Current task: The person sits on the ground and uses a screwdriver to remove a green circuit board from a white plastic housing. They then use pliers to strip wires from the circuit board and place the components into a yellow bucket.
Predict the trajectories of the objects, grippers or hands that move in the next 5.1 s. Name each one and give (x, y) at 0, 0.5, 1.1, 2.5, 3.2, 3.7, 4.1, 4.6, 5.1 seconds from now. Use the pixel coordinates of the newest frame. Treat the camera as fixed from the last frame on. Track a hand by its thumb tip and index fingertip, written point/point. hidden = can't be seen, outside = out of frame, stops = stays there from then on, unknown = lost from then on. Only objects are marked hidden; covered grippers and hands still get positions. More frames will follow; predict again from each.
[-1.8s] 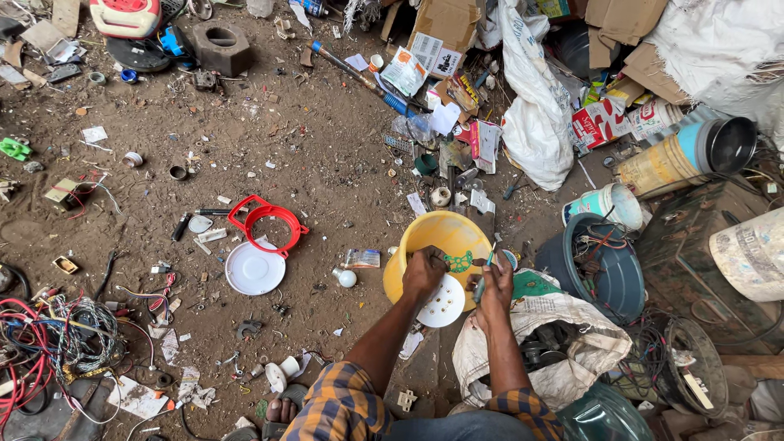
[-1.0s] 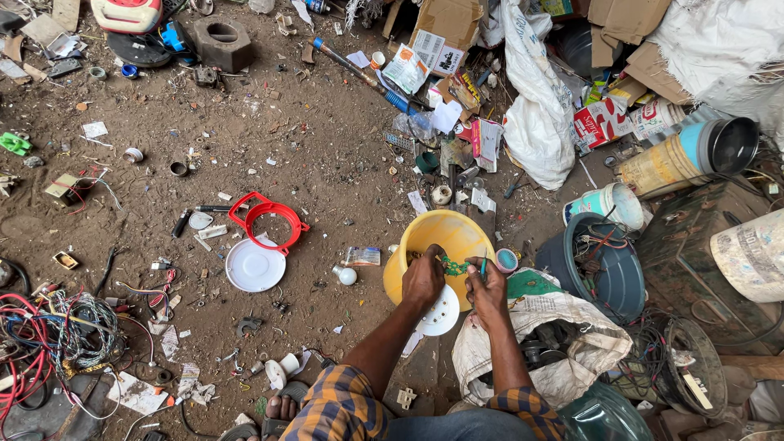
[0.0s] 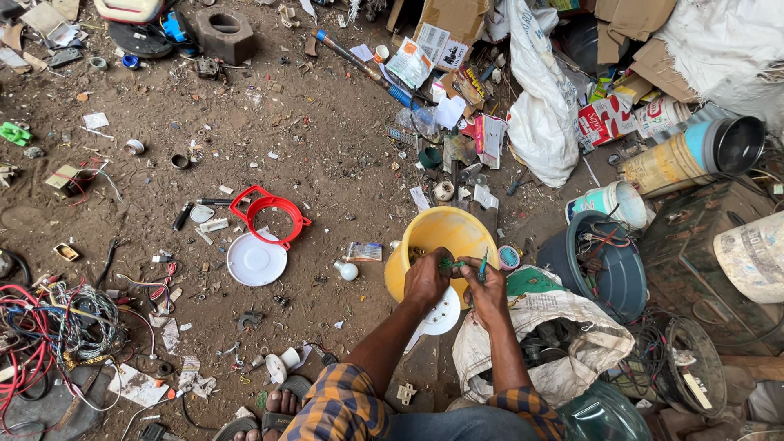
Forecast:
teal-handled screwdriver: (481, 268) (480, 269) (481, 265) (484, 274) (479, 273) (487, 269) (476, 285) stops

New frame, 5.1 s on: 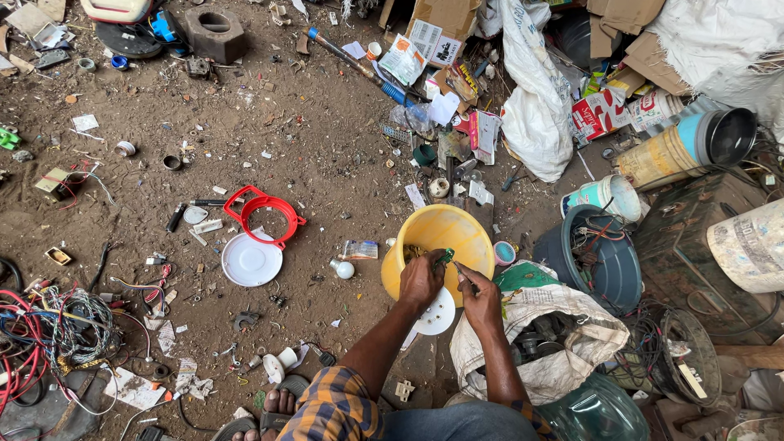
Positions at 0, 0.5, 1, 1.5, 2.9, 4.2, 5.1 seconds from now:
round white plastic socket plate: (434, 311) (431, 311) (428, 312) (430, 310) (428, 313) (422, 318) (418, 317)
teal-handled screwdriver: (469, 283) (464, 280) (462, 281) (467, 283) (458, 282) (449, 282) (462, 273)
left hand: (441, 263)/(446, 251) (437, 267)/(449, 254) (439, 270)/(451, 258) (444, 257)/(444, 252) (435, 267)/(445, 258) (437, 272)/(443, 262) (443, 277)/(439, 275)
right hand: (459, 277)/(458, 263) (454, 278)/(452, 268) (453, 279)/(450, 272) (456, 280)/(455, 272) (451, 281)/(449, 272) (447, 280)/(445, 273) (452, 273)/(449, 264)

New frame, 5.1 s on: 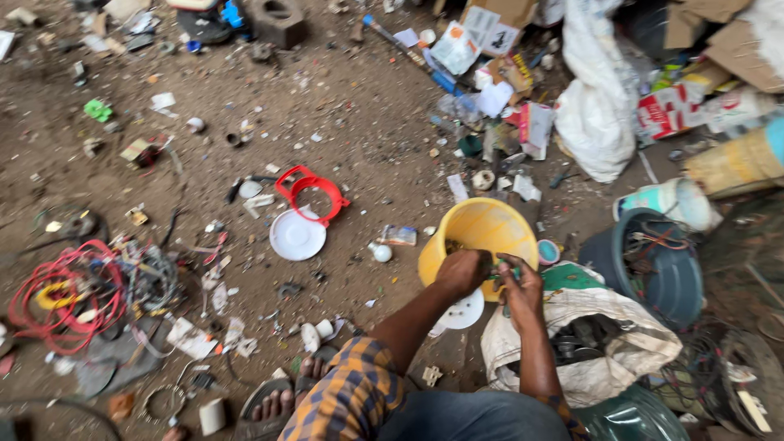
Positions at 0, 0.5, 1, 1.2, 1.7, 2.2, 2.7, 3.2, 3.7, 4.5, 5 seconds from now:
green circuit board: (491, 265) (492, 274) (458, 254) (398, 262) (375, 267) (425, 277) (453, 292) (481, 313) (417, 260) (292, 315) (276, 315)
round white plastic socket plate: (461, 306) (457, 311) (439, 309) (395, 326) (400, 326) (479, 341) (489, 368) (499, 382) (435, 329) (289, 357) (271, 332)
teal-handled screwdriver: (511, 268) (517, 276) (519, 296) (500, 320) (448, 390) (448, 390) (448, 390) hidden hidden (436, 386) (479, 335)
left hand: (490, 270)/(486, 268) (488, 272)/(491, 266) (453, 261)/(457, 251) (404, 268)/(406, 264) (378, 271)/(381, 266) (429, 278)/(434, 279) (455, 302)/(467, 293) (489, 327)/(488, 307) (419, 282)/(423, 267) (296, 317)/(298, 324) (265, 290)/(284, 305)
right hand: (500, 266)/(498, 258) (500, 266)/(498, 261) (507, 286)/(506, 276) (451, 336)/(455, 319) (477, 332)/(469, 313) (507, 350)/(499, 309) (518, 368)/(507, 310) (508, 368)/(463, 329) (455, 333)/(464, 277) (427, 384)/(431, 363) (477, 335)/(467, 318)

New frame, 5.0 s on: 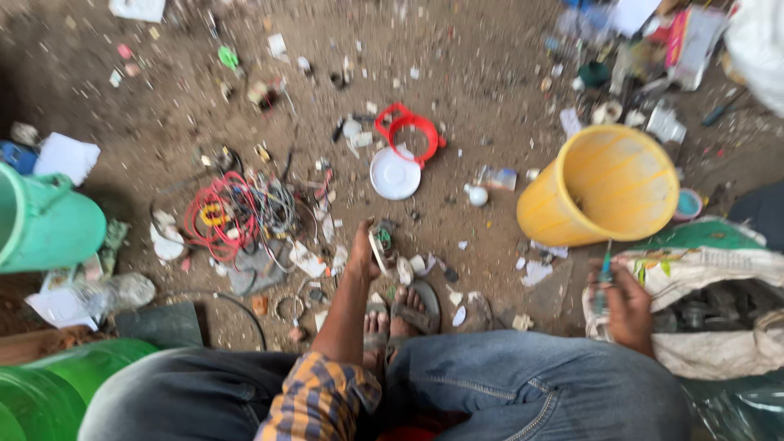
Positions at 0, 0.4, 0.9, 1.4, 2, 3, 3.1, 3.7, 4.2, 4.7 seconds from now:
round white plastic socket plate: (379, 252) (413, 213) (356, 316) (354, 322) (354, 327) (368, 326) (366, 329) (369, 319) stops
teal-handled screwdriver: (603, 282) (570, 304) (452, 317) (442, 319) (446, 321) (434, 320) (426, 319) (432, 321) (447, 318) (444, 320)
left hand: (372, 214)/(389, 229) (396, 159)/(443, 149) (329, 278)/(390, 226) (353, 294)/(396, 231) (379, 334)/(400, 246) (371, 299)/(404, 264) (365, 289)/(395, 258) (359, 279)/(396, 251) (361, 275)/(402, 251) (360, 274)/(395, 252)
right hand: (602, 280)/(592, 259) (539, 298)/(532, 253) (466, 324)/(448, 296) (469, 330)/(450, 298) (467, 322)/(448, 307) (462, 339)/(433, 309) (461, 338)/(427, 308) (468, 342)/(443, 309) (462, 336)/(448, 293) (466, 337)/(449, 303)

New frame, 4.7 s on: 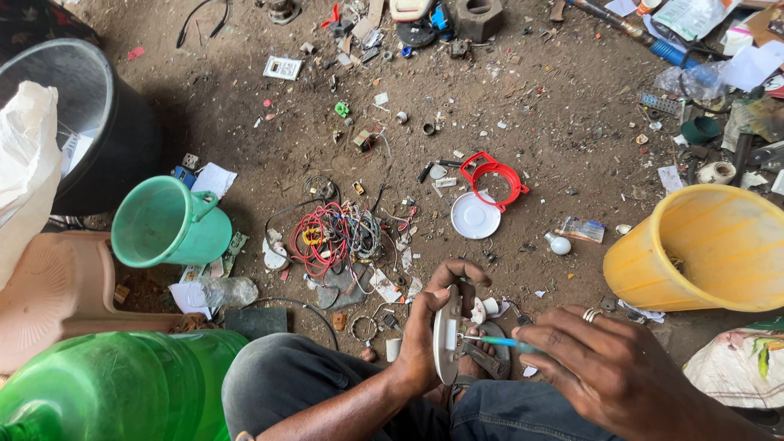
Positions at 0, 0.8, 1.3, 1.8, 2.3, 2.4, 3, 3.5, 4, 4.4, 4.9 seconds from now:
round white plastic socket plate: (447, 334) (448, 333) (457, 334) (460, 339) (464, 349) (461, 351) (468, 358) (473, 345) (452, 350) (458, 355) (444, 347)
teal-handled screwdriver: (514, 344) (503, 340) (512, 341) (513, 337) (528, 329) (531, 322) (541, 312) (513, 297) (496, 314) (494, 326) (515, 307)
left hand: (443, 292)/(475, 280) (447, 289)/(477, 278) (454, 291)/(485, 279) (455, 293)/(486, 287) (458, 290)/(503, 304) (464, 290)/(507, 303) (480, 299)/(499, 300) (471, 283)/(493, 284) (450, 277)/(503, 287) (456, 279)/(514, 295) (449, 279)/(500, 289)
right hand: (534, 370)/(520, 333) (552, 365)/(530, 334) (543, 372)/(524, 334) (555, 364)/(524, 324) (550, 355)/(531, 320) (552, 346)/(535, 311) (558, 334)/(553, 303) (501, 315)/(493, 282) (507, 329)/(487, 292) (508, 334)/(490, 309) (518, 324)/(514, 289)

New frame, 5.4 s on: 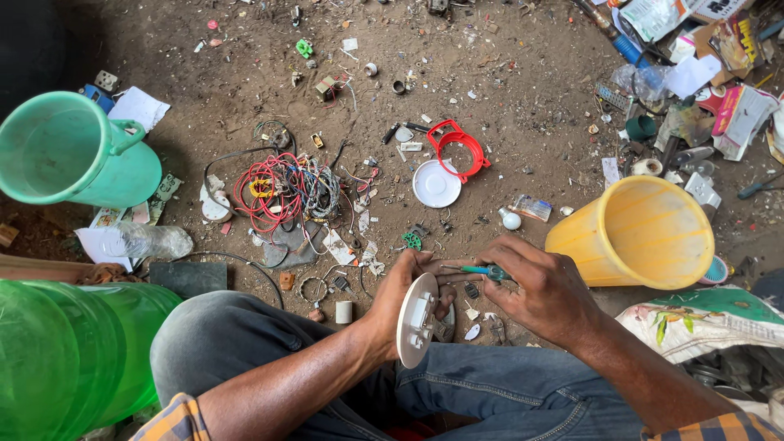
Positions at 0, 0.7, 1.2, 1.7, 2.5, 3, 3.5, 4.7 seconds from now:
round white plastic socket plate: (416, 321) (417, 318) (419, 316) (407, 306) (458, 271) (510, 249) (586, 212) (495, 265)
teal-handled screwdriver: (483, 271) (492, 276) (505, 267) (710, 200) (506, 320) (569, 256) (664, 222) (552, 236)
small rectangular switch piece: hidden hidden hidden hidden (430, 290) (448, 305) hidden hidden
left hand: (413, 252)/(442, 263) (414, 247)/(465, 263) (418, 251)/(466, 261) (404, 236)/(452, 241) (411, 236)/(469, 232) (422, 232)/(497, 227) (422, 266)/(440, 280) (473, 271)/(485, 250)
right hand: (484, 289)/(485, 259) (486, 287)/(482, 263) (492, 277)/(484, 256) (686, 206)/(700, 190) (483, 327)/(489, 271) (541, 259)/(544, 229) (617, 220)/(624, 200) (523, 252)/(516, 230)

